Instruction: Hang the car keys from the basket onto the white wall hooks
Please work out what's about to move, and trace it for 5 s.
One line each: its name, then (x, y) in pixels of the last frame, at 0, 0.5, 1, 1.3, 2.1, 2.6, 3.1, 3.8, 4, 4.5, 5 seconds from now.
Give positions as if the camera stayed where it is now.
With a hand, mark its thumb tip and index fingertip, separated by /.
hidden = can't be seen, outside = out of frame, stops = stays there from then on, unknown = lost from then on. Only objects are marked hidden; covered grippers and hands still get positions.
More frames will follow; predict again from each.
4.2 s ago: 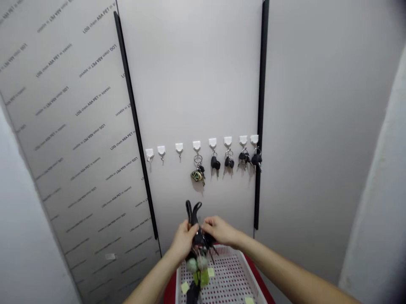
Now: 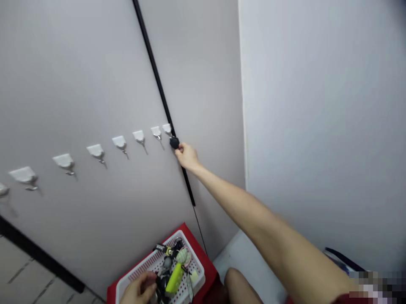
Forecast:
lanyard keychain with neon yellow tag: (176, 269) (176, 269) (176, 269) (176, 269) (176, 269) (173, 275) (149, 276) (9, 275) outside (36, 259) (17, 287)
pair of black car keys: (175, 144) (165, 113) hidden hidden hidden hidden hidden hidden hidden hidden hidden
left hand: (156, 287)/(157, 282) (146, 297)/(148, 292) (124, 284)/(125, 287) (20, 203)/(41, 234) (30, 201)/(53, 232) (145, 277)/(143, 288) (117, 245)/(117, 236) outside outside outside (16, 247)/(25, 231)
right hand: (177, 151)/(177, 150) (173, 124)/(173, 131) (153, 265)/(162, 263) (104, 167)/(111, 195) (87, 177)/(90, 209) (153, 254)/(153, 251) (121, 253)/(117, 250) outside outside (11, 225)/(11, 226) (50, 256)/(51, 249)

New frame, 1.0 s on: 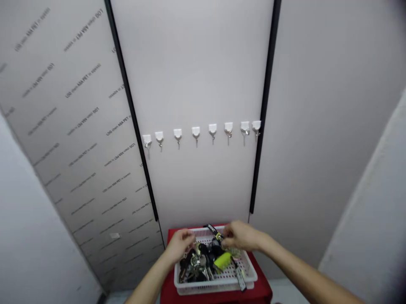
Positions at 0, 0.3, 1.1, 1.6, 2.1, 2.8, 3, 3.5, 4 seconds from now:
lanyard keychain with neon yellow tag: (223, 257) (223, 257) (223, 257) (222, 258) (214, 243) (158, 188) (149, 176) (160, 187) (156, 196)
left hand: (195, 235)/(194, 238) (171, 152)/(176, 174) (173, 152)/(180, 176) (205, 242)/(202, 248) (197, 205)/(195, 200) (145, 146)/(142, 144) (140, 140)/(142, 140) (141, 150)/(148, 149) (156, 175)/(159, 169)
right hand: (222, 237)/(231, 241) (214, 144)/(213, 167) (200, 148)/(197, 171) (211, 229)/(210, 228) (200, 213)/(195, 209) (152, 155)/(151, 155) (148, 150)/(147, 150) (151, 162)/(151, 163) (164, 189)/(163, 186)

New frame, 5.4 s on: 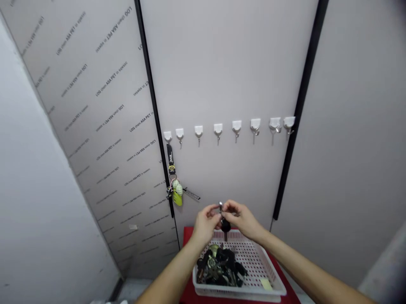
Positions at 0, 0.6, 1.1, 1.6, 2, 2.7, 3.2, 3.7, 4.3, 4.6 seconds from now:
black keys with silver clip: (225, 222) (183, 160) (187, 163) (183, 164) stops
black fob with leather strap: hidden hidden hidden hidden hidden (211, 225) (206, 169) (206, 172) (201, 168) (201, 168)
left hand: (222, 216)/(222, 210) (181, 150)/(183, 150) (182, 154)/(183, 156) (209, 257)/(210, 251) (205, 262)/(209, 256) (217, 212)/(215, 205) (206, 144)/(202, 144) (202, 154)/(198, 150) (217, 262)/(220, 252) (216, 259)/(219, 248)
right hand: (222, 214)/(224, 214) (180, 150)/(178, 149) (182, 152)/(179, 149) (221, 258)/(216, 251) (239, 249)/(229, 245) (215, 222)/(211, 223) (206, 155)/(202, 159) (207, 162)/(203, 164) (233, 262)/(224, 249) (229, 256)/(222, 251)

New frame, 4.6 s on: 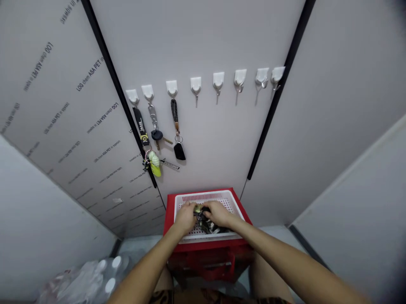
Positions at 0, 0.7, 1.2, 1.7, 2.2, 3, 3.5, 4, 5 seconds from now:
keychain with brass wheel charm: (199, 211) (198, 199) (197, 184) (202, 173) (202, 125) (195, 121) stops
small bunch of black keys: hidden hidden hidden hidden hidden (212, 209) (210, 208) (204, 195) (212, 176)
left hand: (195, 217)/(198, 208) (197, 188)/(196, 188) (203, 170)/(201, 174) (202, 156)/(205, 159) (196, 97)/(199, 96) (200, 196)/(204, 191) (209, 213)/(208, 207) (201, 196)/(201, 191) (213, 168)/(212, 166)
right hand: (206, 213)/(201, 210) (202, 197)/(197, 193) (199, 184)/(200, 188) (208, 155)/(205, 163) (202, 97)/(199, 104) (215, 203)/(211, 200) (218, 211)/(209, 206) (212, 197)/(205, 192) (215, 169)/(214, 174)

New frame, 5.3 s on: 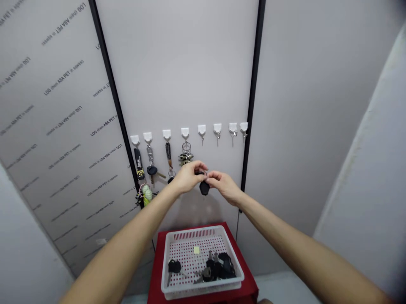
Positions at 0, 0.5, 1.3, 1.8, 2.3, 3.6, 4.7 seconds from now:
small bunch of black keys: (204, 184) (207, 145) (204, 153) stops
bunch of black and silver keys: (214, 267) (214, 267) (199, 266) (192, 266) (203, 224) (219, 149) (219, 149)
left hand: (205, 179)/(207, 173) (202, 141)/(201, 140) (211, 259)/(214, 250) (193, 259)/(198, 257) (205, 218)/(204, 212) (214, 257)/(216, 245) (196, 240)/(196, 244)
right hand: (206, 179)/(207, 181) (206, 139)/(206, 143) (223, 260)/(218, 254) (215, 264)/(208, 256) (207, 220)/(205, 221) (222, 238)/(216, 233) (218, 239)/(211, 237)

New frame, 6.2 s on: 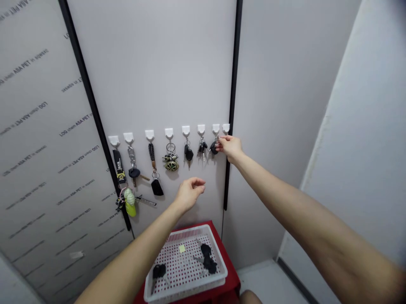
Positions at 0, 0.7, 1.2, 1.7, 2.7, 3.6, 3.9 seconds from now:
pair of black car keys: (208, 259) (205, 255) (202, 232) (218, 178) (225, 146) stops
left hand: (204, 187)/(205, 184) (197, 266)/(200, 268) (191, 219)/(190, 220) (204, 196)/(206, 188) (185, 200)/(181, 191) (153, 176)/(132, 151) (140, 172)/(119, 155)
right hand: (219, 138)/(218, 138) (211, 259)/(210, 260) (202, 227)/(204, 227) (220, 169)/(221, 170) (209, 190)/(200, 182) (166, 175)/(175, 143) (160, 177)/(162, 158)

